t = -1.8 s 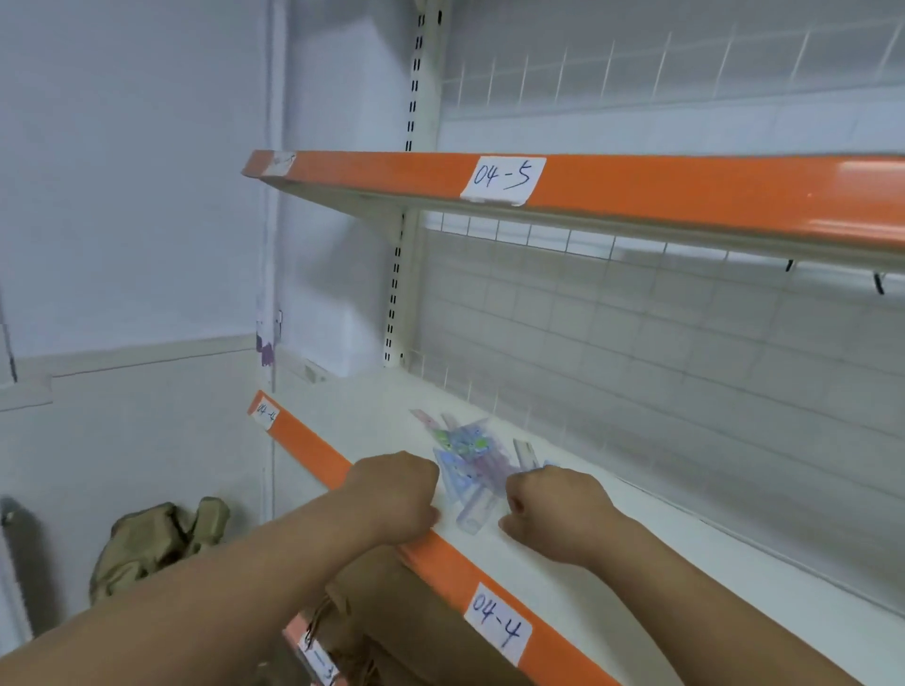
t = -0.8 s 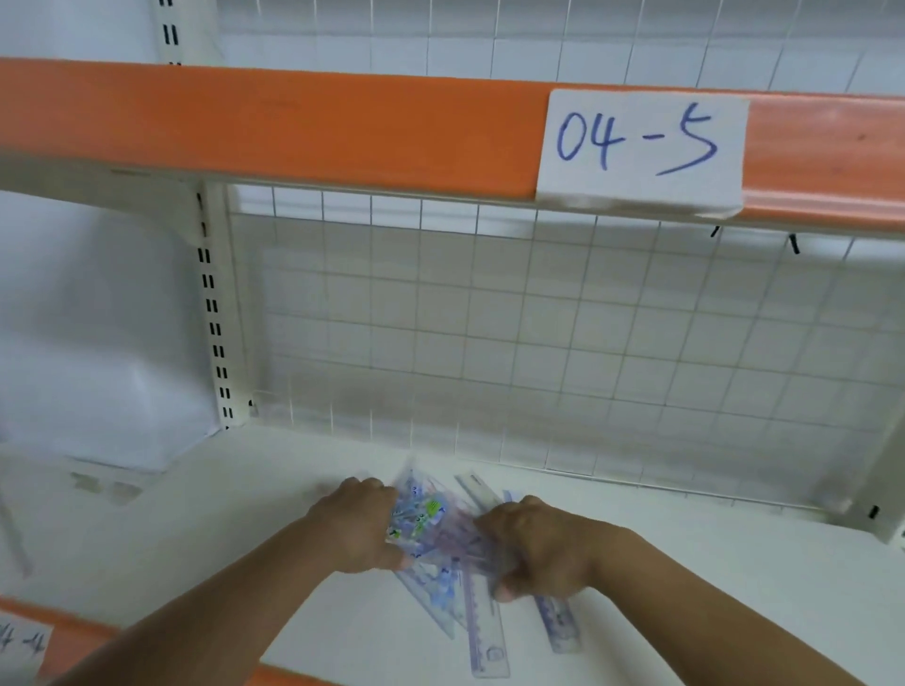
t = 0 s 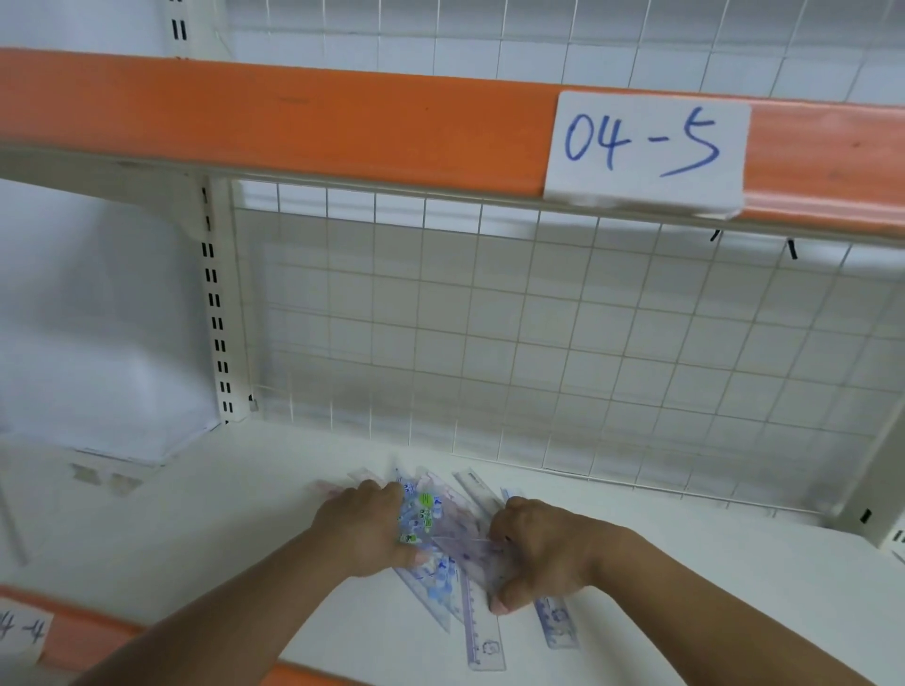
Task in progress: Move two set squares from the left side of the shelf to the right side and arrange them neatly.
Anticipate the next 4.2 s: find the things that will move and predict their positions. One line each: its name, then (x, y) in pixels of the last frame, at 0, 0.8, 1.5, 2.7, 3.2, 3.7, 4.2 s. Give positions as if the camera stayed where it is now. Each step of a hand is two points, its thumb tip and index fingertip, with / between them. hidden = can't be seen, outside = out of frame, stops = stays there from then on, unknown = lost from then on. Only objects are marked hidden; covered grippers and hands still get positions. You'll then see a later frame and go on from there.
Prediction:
green-patterned set square: (419, 515) (413, 534) (593, 604) outside outside outside outside
clear plain set square: (481, 554) (502, 578) (719, 668) outside outside outside outside
left hand: (428, 548)/(397, 498) (424, 565)/(377, 549) (606, 638)/(553, 570) outside outside outside outside
right hand: (490, 601)/(496, 543) (506, 631)/(513, 557) outside/(683, 596) outside outside outside outside

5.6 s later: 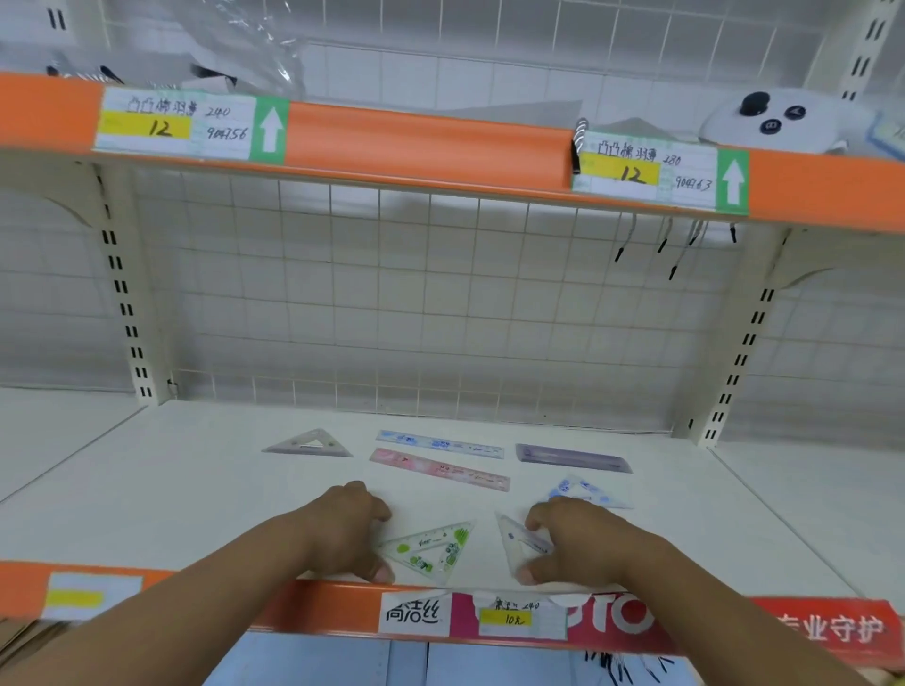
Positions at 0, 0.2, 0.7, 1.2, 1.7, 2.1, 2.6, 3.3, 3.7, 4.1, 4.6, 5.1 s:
clear plain set square: (520, 543) (522, 547) (523, 549) (516, 548) (515, 546) (515, 555) (512, 557) (516, 551) (511, 525) (418, 484) (315, 451) (293, 438)
left hand: (395, 570)/(395, 500) (392, 572)/(392, 507) (402, 567)/(409, 507) (403, 567)/(406, 517) (405, 569)/(406, 514) (406, 570)/(396, 535) (407, 569)/(401, 531) (400, 568)/(397, 529) (386, 568)/(389, 518) (318, 570)/(313, 521) (234, 561)/(216, 532) (226, 554)/(208, 520)
right hand: (513, 570)/(523, 524) (524, 529)/(522, 516) (530, 551)/(505, 519) (492, 541)/(505, 515) (508, 578)/(499, 502) (509, 581)/(499, 509) (522, 562)/(499, 513) (541, 569)/(510, 515) (532, 550)/(509, 499) (438, 504)/(425, 470) (344, 466)/(343, 454) (310, 445)/(319, 436)

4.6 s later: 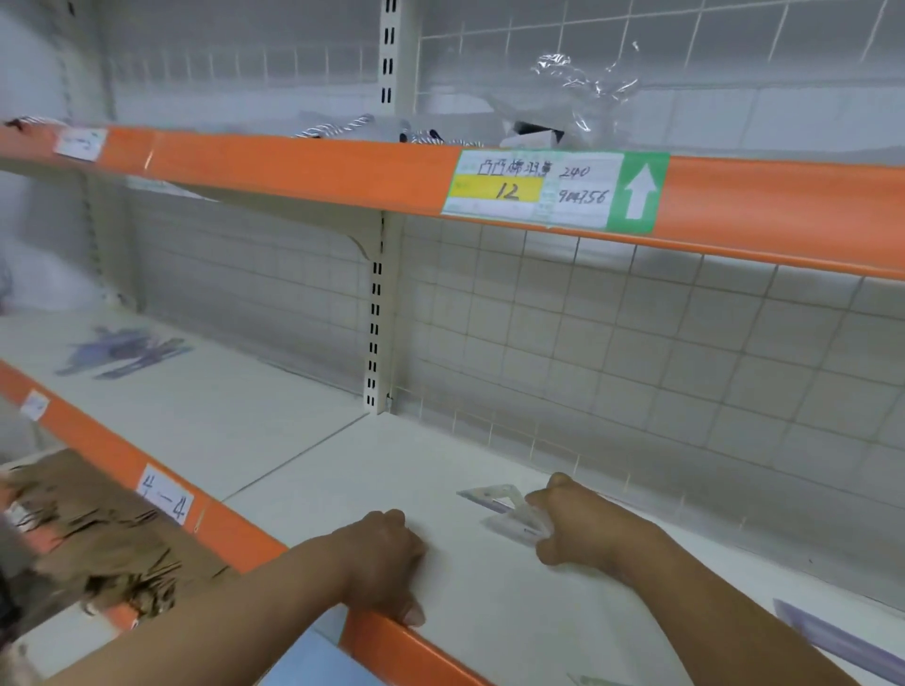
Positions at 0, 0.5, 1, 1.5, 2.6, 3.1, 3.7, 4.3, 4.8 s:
green-patterned set square: (597, 680) hidden hidden hidden outside (629, 674) (603, 664) (579, 663) (579, 652)
clear plain set square: (519, 523) (492, 496) (489, 499) (490, 498) (503, 499) stops
left hand: (424, 616)/(410, 571) (417, 604)/(404, 554) (416, 604)/(403, 551) (415, 603)/(403, 552) (541, 612)/(520, 585) (545, 624)/(523, 592) (540, 623)/(516, 590) (528, 620)/(506, 590) (526, 620)/(504, 587)
right hand: (542, 548)/(543, 533) (504, 505)/(514, 496) (508, 509)/(516, 502) (492, 501)/(511, 491) outside/(652, 670) outside/(650, 645) outside/(611, 629) outside/(619, 640) outside/(601, 615)

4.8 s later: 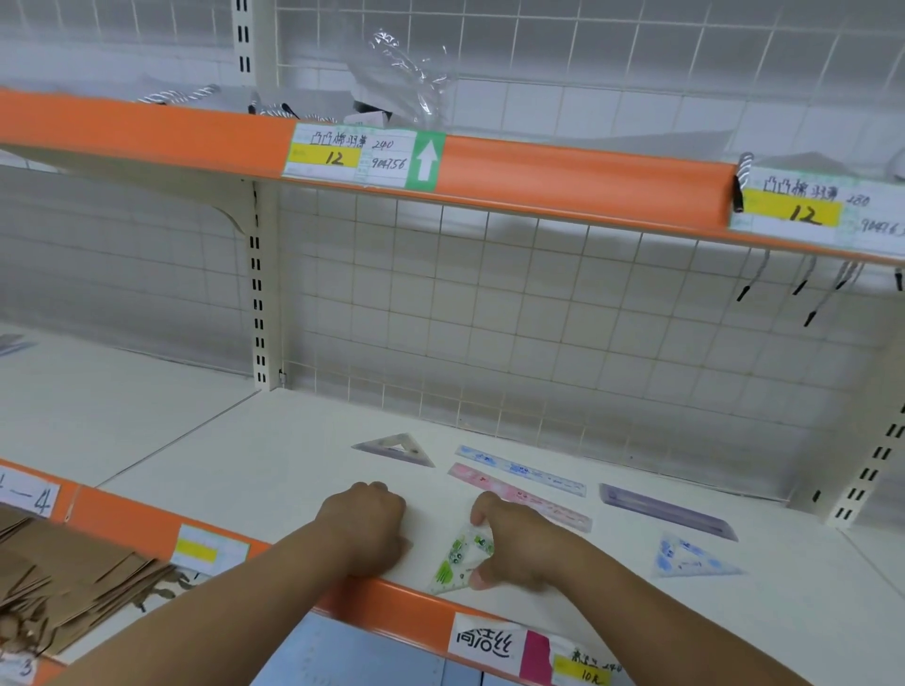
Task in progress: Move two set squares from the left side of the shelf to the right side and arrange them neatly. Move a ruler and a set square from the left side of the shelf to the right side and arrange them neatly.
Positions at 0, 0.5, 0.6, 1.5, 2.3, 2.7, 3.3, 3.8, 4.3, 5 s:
green-patterned set square: (465, 559) (470, 567) (465, 565) (385, 483) (379, 481) (386, 481) (396, 480) (396, 480) hidden hidden
left hand: (410, 529)/(393, 511) (404, 528)/(386, 511) (397, 528)/(379, 511) (311, 500)/(303, 484) (310, 502)/(294, 490) (281, 505)/(265, 497) (93, 505)/(74, 499) outside outside outside
right hand: (470, 575)/(472, 515) (470, 582)/(470, 528) (463, 577)/(476, 537) (372, 481)/(394, 481) (358, 469)/(379, 455) (323, 482)/(339, 476) (152, 486)/(177, 480) outside outside outside

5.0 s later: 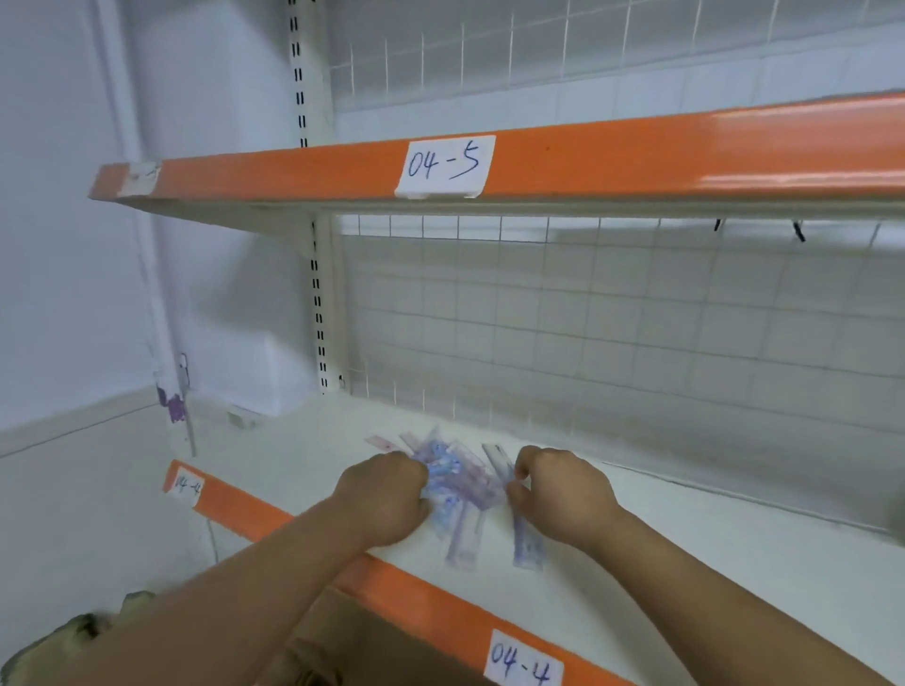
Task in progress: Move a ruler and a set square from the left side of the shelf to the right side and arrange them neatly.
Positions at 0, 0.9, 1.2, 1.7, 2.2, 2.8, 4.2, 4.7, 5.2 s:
long blue-patterned set square: (443, 511) (443, 511) (443, 511) (443, 511) (443, 511) (452, 518) (406, 517) stops
clear straight ruler: (502, 467) (502, 467) (502, 467) (497, 468) (514, 470) (519, 476) (493, 508) (486, 499) (487, 502)
small blue-patterned set square: (444, 467) (444, 467) (446, 473) (446, 477) (432, 477) (449, 508) stops
left hand: (433, 492)/(424, 481) (437, 494)/(431, 467) (436, 490)/(428, 466) (424, 488)/(414, 480) (426, 494)/(398, 480) (401, 501)/(448, 472) (382, 514)/(416, 468) (386, 517)/(396, 460) (386, 522)/(401, 469)
right hand: (513, 476)/(521, 471) (508, 486)/(527, 487) (514, 496)/(527, 472) (519, 500)/(533, 489) (529, 497)/(543, 481) (533, 502)/(549, 482) (516, 544)/(537, 534) (514, 532)/(531, 511) (518, 537)/(530, 511)

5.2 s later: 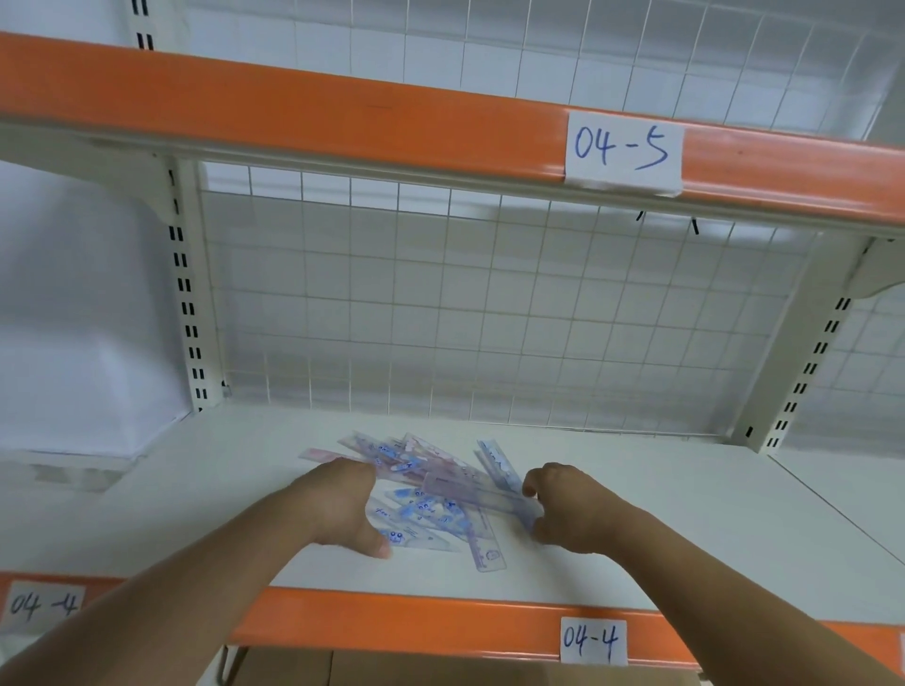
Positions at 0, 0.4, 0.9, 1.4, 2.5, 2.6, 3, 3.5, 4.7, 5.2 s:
long blue-patterned set square: (404, 533) (442, 523) (630, 541) outside outside outside outside outside outside outside
clear straight ruler: (479, 494) (522, 501) (716, 521) outside outside outside outside outside outside outside
left hand: (392, 550)/(375, 483) (438, 532)/(426, 480) (638, 548)/(604, 483) outside/(884, 556) outside outside outside outside outside outside
right hand: (530, 520)/(525, 491) (579, 523)/(558, 484) (790, 551)/(750, 506) outside outside outside outside outside outside outside

